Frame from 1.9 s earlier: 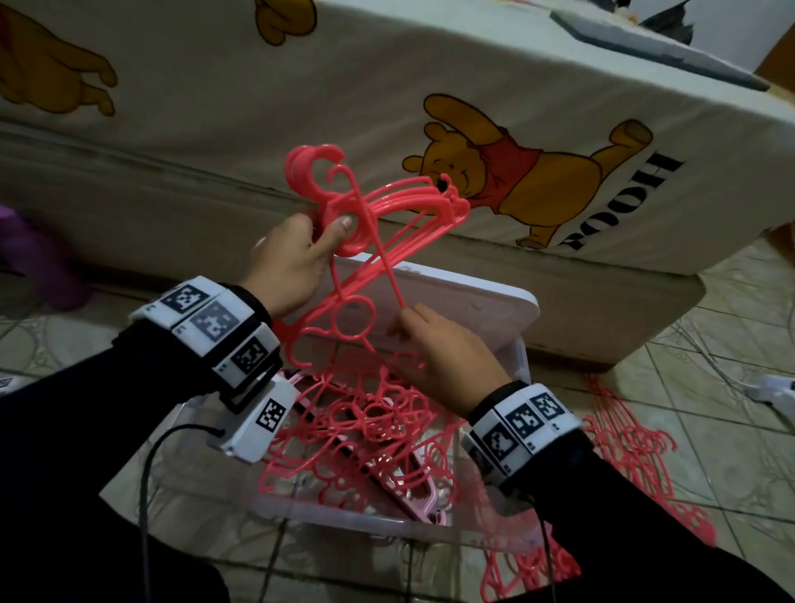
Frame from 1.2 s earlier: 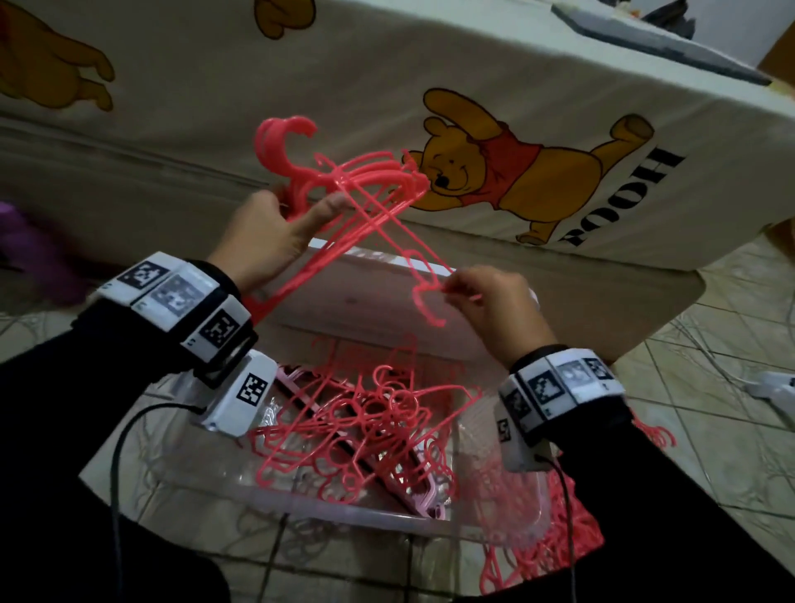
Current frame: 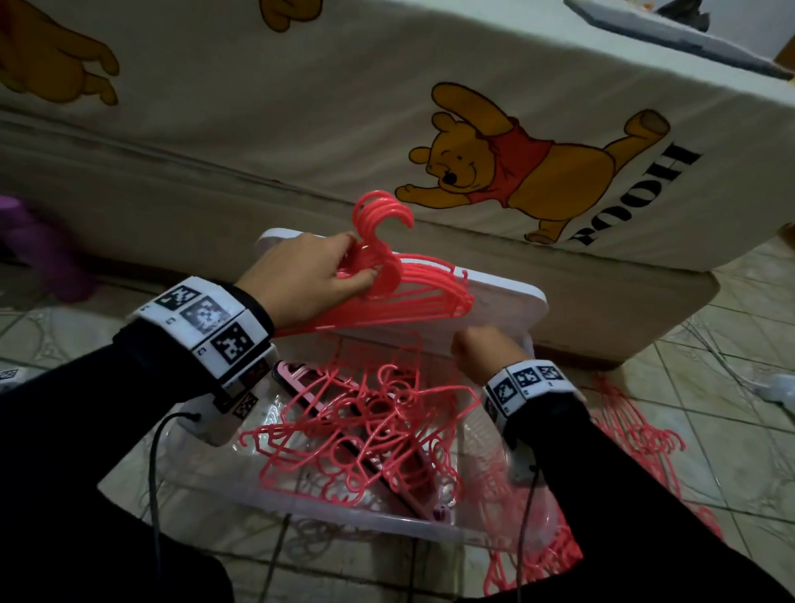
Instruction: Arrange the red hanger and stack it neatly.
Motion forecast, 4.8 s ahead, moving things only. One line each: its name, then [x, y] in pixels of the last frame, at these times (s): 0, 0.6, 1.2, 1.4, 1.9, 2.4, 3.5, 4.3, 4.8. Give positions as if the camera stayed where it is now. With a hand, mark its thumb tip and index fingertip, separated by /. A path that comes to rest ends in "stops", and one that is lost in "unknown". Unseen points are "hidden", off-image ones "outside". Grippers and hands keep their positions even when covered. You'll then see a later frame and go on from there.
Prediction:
stack of red hangers: [375, 281] [378, 281] [371, 270] [372, 270] [379, 277] [388, 290] [366, 255] [359, 254] [380, 268]
red plastic hanger: hidden [398, 405] [415, 369] [424, 383] [405, 301] [398, 297] hidden hidden hidden
red plastic hanger: hidden hidden hidden hidden hidden hidden [387, 387] [408, 302] [398, 282]
left hand: [381, 272]/[356, 264] [391, 278]/[368, 261] [386, 276]/[356, 258] [387, 277]/[358, 258] [393, 261]/[363, 270] [393, 292]/[373, 280] [381, 260]/[357, 243] [385, 258]/[358, 240] [396, 282]/[379, 254]
right hand: [462, 350]/[458, 352] [404, 409]/[404, 401] [398, 384]/[388, 390] [401, 406]/[389, 412] [427, 297]/[419, 284] [431, 287]/[443, 283] [400, 365]/[403, 360] [458, 299]/[456, 299] [451, 283]/[448, 280]

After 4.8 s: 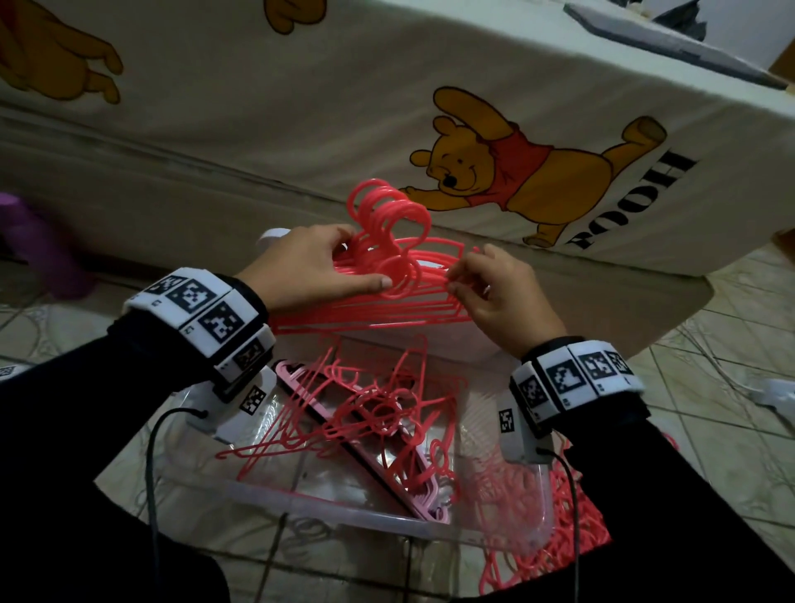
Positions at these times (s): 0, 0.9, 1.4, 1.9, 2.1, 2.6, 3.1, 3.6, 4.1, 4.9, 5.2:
stack of red hangers: [380, 269] [339, 222] [370, 257] [379, 288] [377, 286] [376, 284] [377, 286] [368, 272] [383, 290] [369, 246] [364, 245]
red plastic hanger: hidden [413, 330] [376, 301] [393, 295] hidden hidden hidden hidden hidden hidden hidden
red plastic hanger: hidden hidden hidden hidden hidden hidden [364, 409] [366, 390] [399, 331] [403, 262] [393, 257]
left hand: [396, 283]/[379, 255] [350, 201]/[328, 202] [379, 232]/[360, 256] [397, 283]/[375, 273] [389, 278]/[365, 268] [387, 276]/[367, 264] [391, 280]/[368, 269] [385, 271]/[360, 254] [399, 321]/[374, 280] [379, 259]/[359, 237] [369, 258]/[358, 231]
right hand: [450, 285]/[448, 281] [413, 334]/[414, 332] [384, 292]/[392, 295] [412, 317]/[408, 306] [447, 377]/[440, 375] [385, 400]/[380, 387] [372, 409]/[367, 391] [381, 365]/[371, 364] [456, 286]/[445, 290] [439, 289]/[451, 303] [441, 304]/[438, 310]

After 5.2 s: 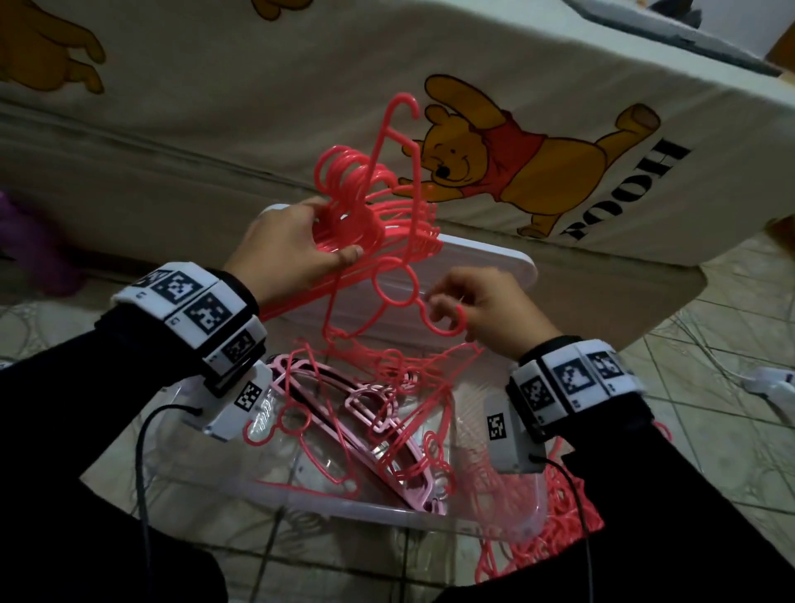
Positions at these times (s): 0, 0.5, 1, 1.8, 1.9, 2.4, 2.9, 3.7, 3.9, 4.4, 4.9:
stack of red hangers: [355, 236] [368, 253] [360, 244] [350, 239] [354, 238] [374, 249] [376, 265] [398, 297] [388, 289] [369, 286] [375, 269]
red plastic hanger: [385, 249] [395, 255] [382, 231] [409, 199] [456, 185] [383, 294] [391, 272] hidden hidden hidden hidden
red plastic hanger: hidden hidden hidden hidden hidden hidden hidden hidden hidden [423, 390] [406, 377]
left hand: [361, 250]/[349, 223] [369, 270]/[363, 243] [370, 248]/[355, 233] [370, 218]/[349, 227] [369, 224]/[344, 231] [379, 216]/[368, 241] [390, 278]/[377, 247] [375, 303]/[367, 268] [373, 311]/[359, 263] [372, 281]/[341, 265] [373, 254]/[342, 262]
right hand: [434, 296]/[431, 302] [365, 343]/[365, 340] [373, 313]/[378, 301] [434, 258]/[444, 200] [459, 243]/[472, 200] [400, 278]/[407, 284] [414, 278]/[428, 251] [422, 297]/[410, 283] [431, 311]/[442, 268] [444, 366]/[444, 330] [390, 377]/[384, 365]

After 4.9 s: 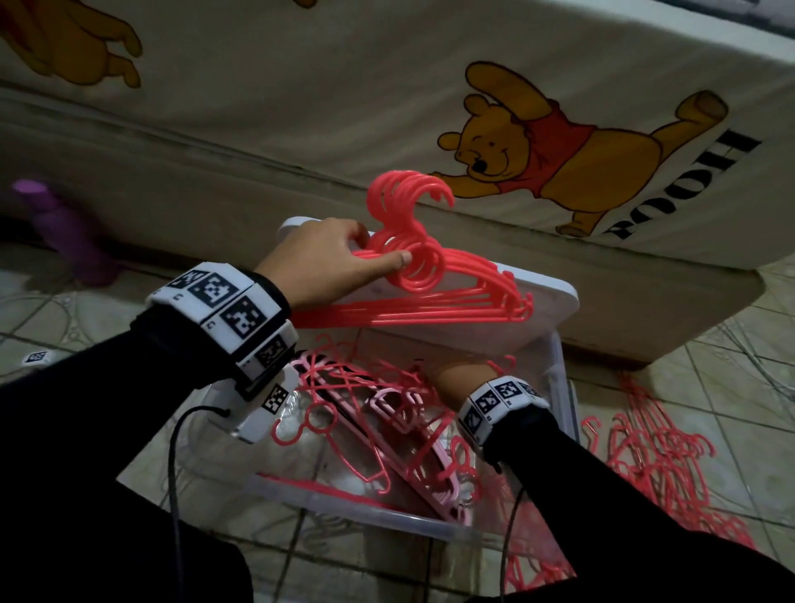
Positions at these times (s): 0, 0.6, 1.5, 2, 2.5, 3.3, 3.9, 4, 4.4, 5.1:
stack of red hangers: [410, 269] [397, 233] [408, 249] [420, 264] [408, 250] [420, 262] [417, 256] [419, 259] [426, 269] [439, 299]
red plastic hanger: [435, 379] [413, 344] [424, 296] [436, 272] hidden hidden hidden hidden hidden hidden
red plastic hanger: [431, 375] [417, 369] [461, 351] [445, 340] [440, 327] [452, 332] [453, 299] [456, 287] [445, 284] hidden
left hand: [410, 254]/[375, 261] [407, 237]/[373, 226] [429, 249]/[393, 240] [447, 271]/[410, 253] [411, 255]/[387, 232] [423, 270]/[391, 242] [430, 271]/[395, 237] [431, 279]/[400, 246] [435, 271]/[411, 248] [405, 323]/[407, 279]
right hand: [418, 379]/[412, 366] [451, 351]/[440, 352] [443, 289]/[448, 300] [435, 264]/[440, 269] [467, 307]/[475, 307] [461, 309]/[454, 307] [477, 288]/[471, 287] [481, 280]/[477, 278] [467, 271]/[478, 251] [472, 292]/[468, 277]

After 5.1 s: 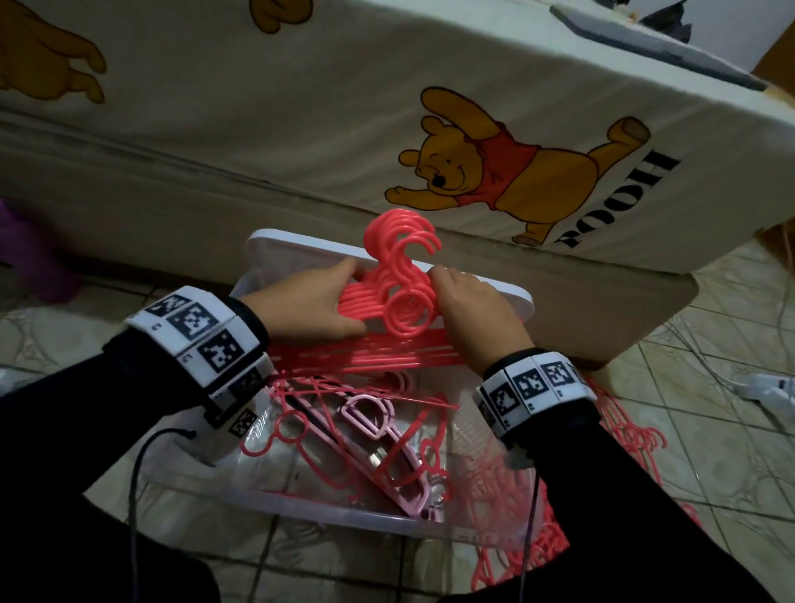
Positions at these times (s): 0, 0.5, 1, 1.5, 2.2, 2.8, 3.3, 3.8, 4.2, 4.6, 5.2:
stack of red hangers: [400, 305] [368, 277] [377, 270] [377, 259] [354, 222] [384, 272] [387, 295] [387, 307] [366, 276] [382, 284] [386, 280]
red plastic hanger: [412, 448] [412, 448] [404, 446] [390, 428] [400, 331] [395, 292] hidden hidden hidden hidden hidden
red plastic hanger: hidden hidden hidden hidden [427, 454] [427, 454] [427, 454] [427, 454] [427, 454] [412, 457] [410, 457]
left hand: [368, 328]/[369, 287] [315, 279]/[321, 259] [322, 268]/[328, 246] [380, 296]/[336, 238] [364, 245]/[311, 201] [375, 293]/[348, 252] [362, 302]/[352, 278] [346, 316]/[357, 292] [320, 281]/[326, 257] [344, 295]/[346, 259] [376, 315]/[352, 259]
right hand: [431, 298]/[427, 284] [454, 325]/[469, 315] [395, 485]/[403, 467] [371, 427]/[376, 426] [456, 264]/[458, 271] [475, 266]/[472, 274] [440, 298]/[427, 240] [427, 309]/[414, 294] [409, 364]/[409, 361] [384, 441]/[383, 438] [386, 449]/[383, 446]

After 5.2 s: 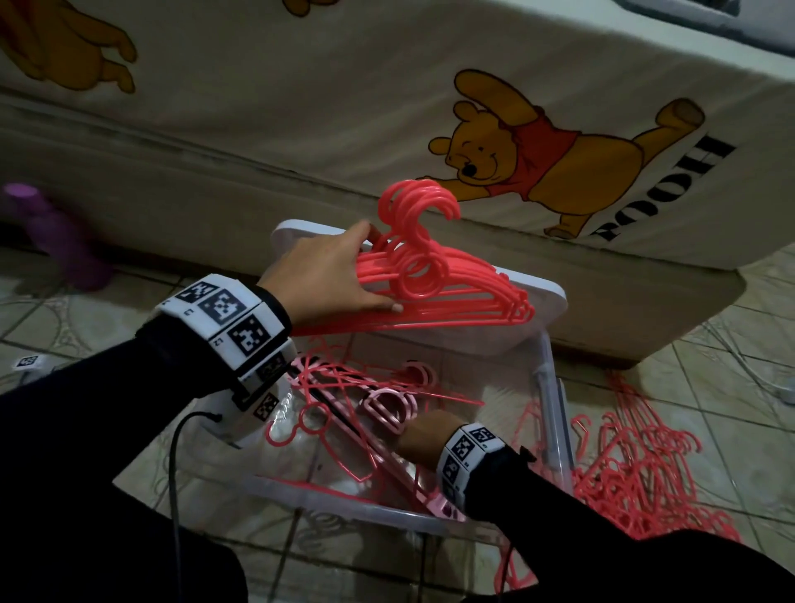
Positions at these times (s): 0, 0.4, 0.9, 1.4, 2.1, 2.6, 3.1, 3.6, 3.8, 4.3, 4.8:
stack of red hangers: [416, 274] [417, 272] [423, 264] [416, 246] [392, 218] [388, 208] [416, 240] [431, 293] [424, 289] [395, 268] [411, 289]
red plastic hanger: [435, 454] [433, 427] [442, 418] [424, 376] [437, 316] [451, 285] [424, 279] hidden hidden hidden hidden
left hand: [406, 309]/[381, 251] [405, 305]/[380, 247] [415, 300]/[387, 239] [415, 286]/[380, 222] [406, 251]/[358, 199] [402, 240]/[348, 191] [400, 275]/[380, 222] [396, 313]/[403, 275] [380, 297]/[391, 263] [343, 263]/[350, 239] [358, 284]/[370, 255]
right hand: [410, 444]/[406, 441] [407, 419]/[411, 414] [413, 436]/[413, 431] [400, 393]/[403, 390] [511, 273]/[508, 266] [547, 247]/[543, 242] [504, 265]/[522, 257] [469, 291]/[455, 264] [467, 292]/[453, 280] [366, 390]/[359, 383] [305, 426]/[303, 424]

